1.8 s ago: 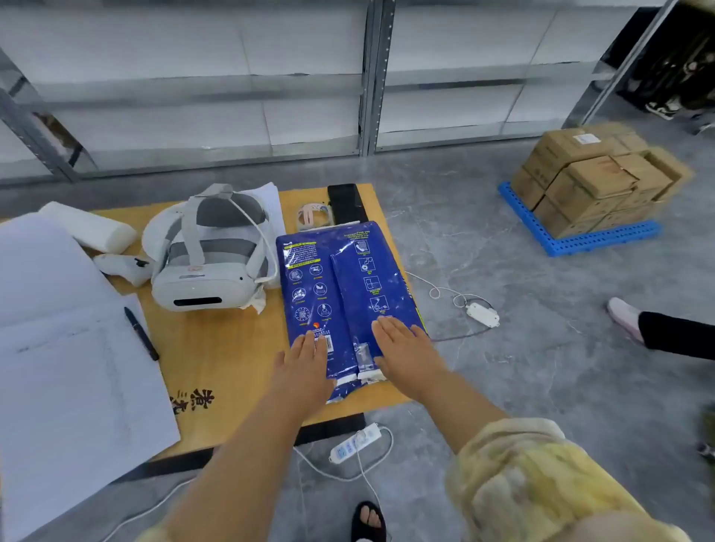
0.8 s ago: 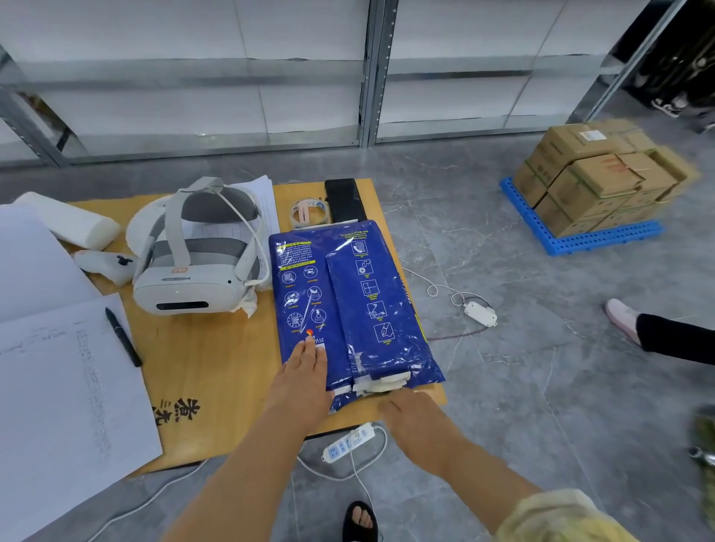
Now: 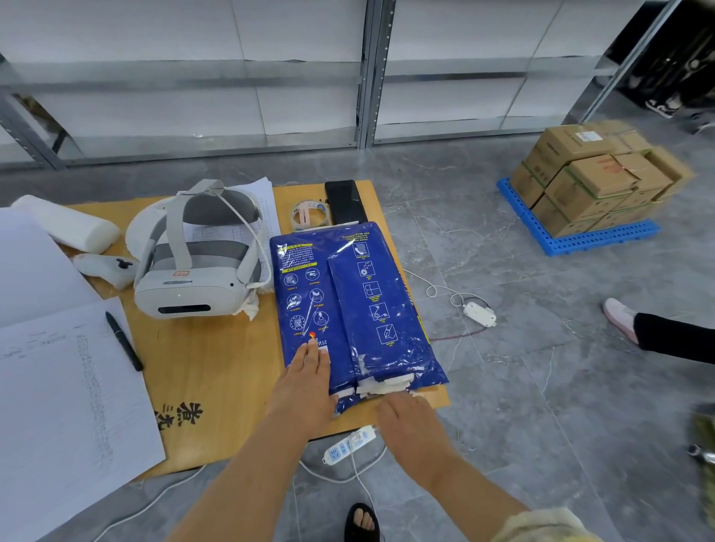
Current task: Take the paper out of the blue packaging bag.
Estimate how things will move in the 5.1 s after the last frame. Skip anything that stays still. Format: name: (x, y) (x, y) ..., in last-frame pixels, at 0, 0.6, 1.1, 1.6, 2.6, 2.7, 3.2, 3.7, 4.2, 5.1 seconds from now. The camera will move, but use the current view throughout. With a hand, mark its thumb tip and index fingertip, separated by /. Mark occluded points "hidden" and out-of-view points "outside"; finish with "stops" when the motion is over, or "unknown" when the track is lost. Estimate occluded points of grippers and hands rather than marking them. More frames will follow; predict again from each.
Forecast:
blue paper packaging bag: (349, 311) (348, 310) (348, 309) (337, 304) (339, 281) (340, 280) (340, 279) stops
white paper sheets: hidden hidden hidden (364, 320) (364, 320) (364, 320) (355, 320) (349, 315) (372, 344) hidden
left hand: (340, 388)/(325, 338) (340, 389)/(325, 338) (342, 392)/(323, 339) (340, 395)/(323, 340) (273, 393)/(283, 338) (272, 394)/(280, 340) (274, 394)/(279, 343) (273, 394)/(279, 342) (281, 374)/(288, 384) outside
right hand: (390, 455)/(377, 425) (379, 435)/(385, 430) (395, 398)/(394, 384) (474, 318)/(474, 317) (437, 369)/(424, 363) (434, 364)/(428, 370) (428, 352)/(427, 365) (398, 337)/(397, 333) (422, 378)/(413, 361) outside

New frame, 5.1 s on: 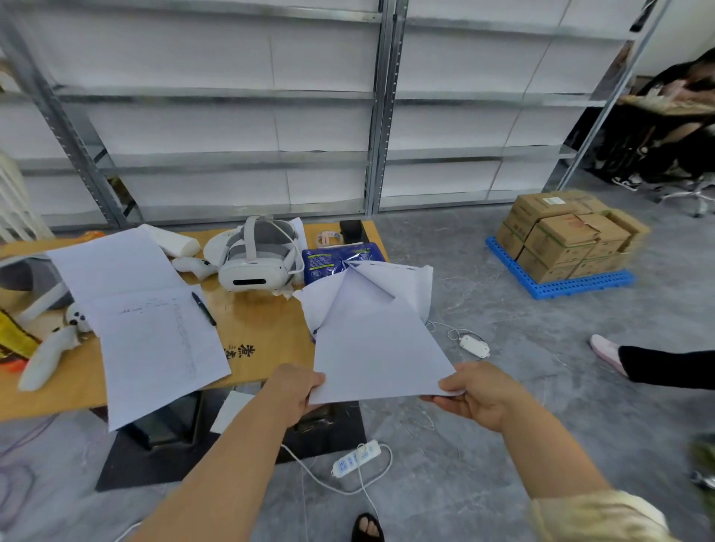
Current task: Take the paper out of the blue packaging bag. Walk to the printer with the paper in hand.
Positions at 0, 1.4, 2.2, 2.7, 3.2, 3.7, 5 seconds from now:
white paper sheets: (374, 341) outside outside hidden hidden hidden hidden
left hand: (324, 381)/(322, 381) outside unknown
right hand: (441, 393)/(433, 384) (118, 295)/(105, 292) outside unknown

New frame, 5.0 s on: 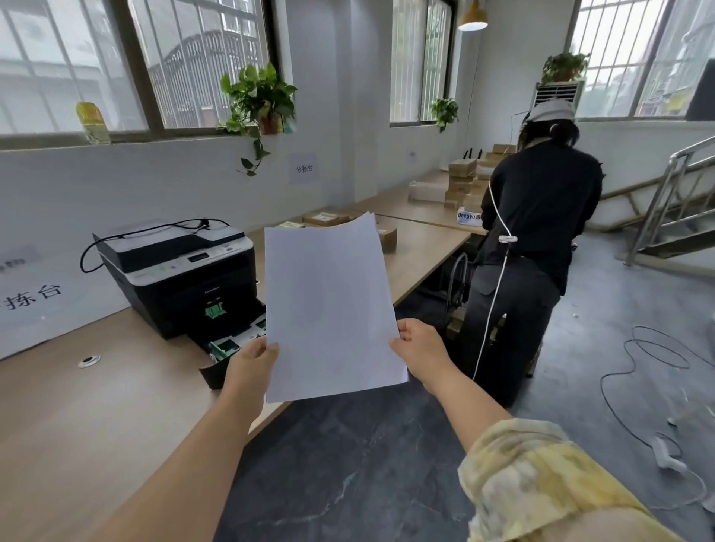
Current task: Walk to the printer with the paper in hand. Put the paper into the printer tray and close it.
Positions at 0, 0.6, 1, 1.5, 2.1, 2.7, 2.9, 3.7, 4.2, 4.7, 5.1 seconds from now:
white paper sheets: (331, 307) (344, 267) (325, 267) (277, 260) (265, 270) (255, 292) (252, 298) (253, 308) (248, 303) (253, 314) (249, 303)
left hand: (275, 342)/(286, 339) (309, 300)/(316, 296) (296, 297)/(303, 293) (252, 292)/(252, 291) (245, 302)/(246, 299) (247, 331)/(248, 325) (243, 340)/(239, 340) (246, 357)/(247, 351) (243, 361)/(247, 351) (247, 363)/(249, 355) (246, 346)/(248, 338)
right hand: (391, 339)/(385, 331) (395, 282)/(389, 280) (371, 278)/(365, 275) (324, 268)/(317, 264) (307, 278)/(301, 272) (299, 307)/(297, 301) (296, 314)/(293, 310) (296, 323)/(294, 322) (295, 324)/(291, 324) (293, 331)/(296, 331) (293, 308)/(291, 307)

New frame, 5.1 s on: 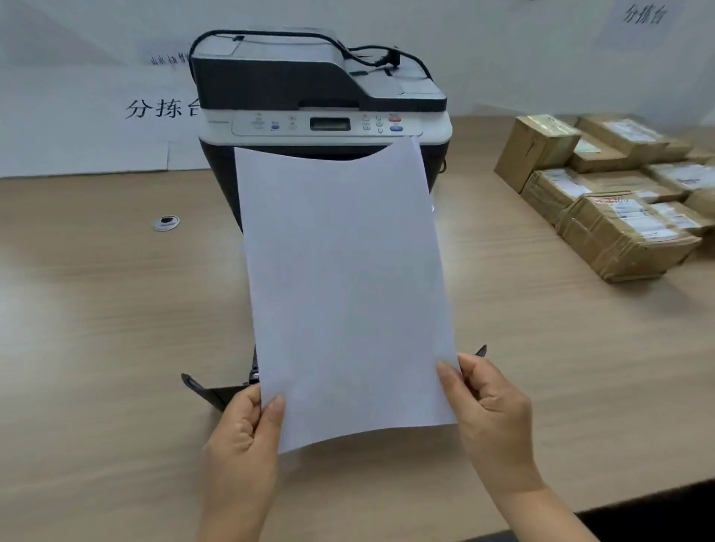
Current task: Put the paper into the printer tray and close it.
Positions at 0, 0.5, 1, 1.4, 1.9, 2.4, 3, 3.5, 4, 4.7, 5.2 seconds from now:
black printer paper tray: (226, 393) (226, 393) (226, 393) (226, 393) (226, 393) (226, 393) (344, 323) (343, 323) (344, 323) (342, 324) (345, 291)
left hand: (280, 397)/(288, 386) (280, 359)/(285, 348) (278, 325)/(283, 319) (283, 309)/(292, 303) (286, 323)/(290, 328) (282, 322)/(281, 327) (263, 324)/(269, 340) (259, 335)/(276, 335) (266, 329)/(272, 345) (308, 422)/(276, 375) (311, 376)/(278, 333)
right hand: (441, 365)/(437, 368) (436, 335)/(429, 338) (418, 307)/(415, 311) (418, 302)/(412, 305) (410, 309)/(406, 318) (405, 314)/(408, 316) (434, 318)/(423, 315) (433, 324)/(421, 318) (436, 322)/(429, 331) (414, 423)/(425, 374) (401, 380)/(416, 335)

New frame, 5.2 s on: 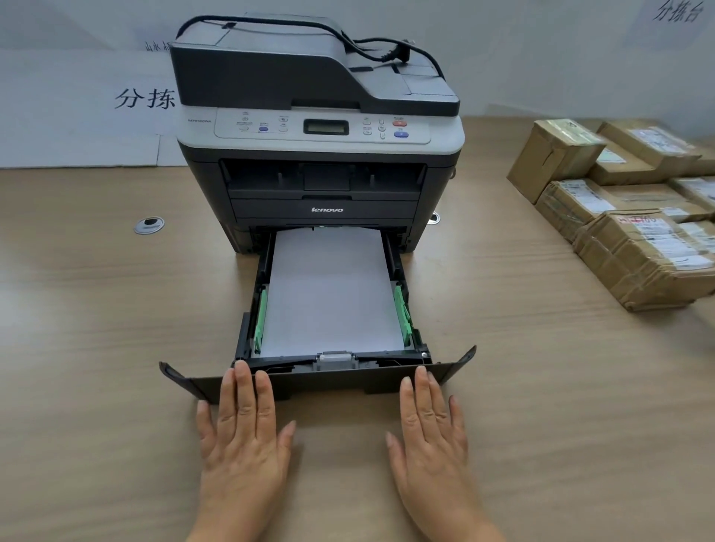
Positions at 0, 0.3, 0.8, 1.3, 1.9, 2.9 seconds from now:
black printer paper tray: (332, 326) (336, 301) (323, 255) (320, 235) stops
left hand: (289, 419)/(255, 368) (289, 374)/(261, 324) (294, 311)/(270, 267) (296, 279)/(274, 238) (299, 265)/(278, 232) (293, 262)/(280, 230)
right hand: (392, 426)/(412, 375) (385, 392)/(403, 336) (376, 324)/(392, 281) (368, 289)/(385, 252) (356, 270)/(381, 239) (361, 260)/(380, 219)

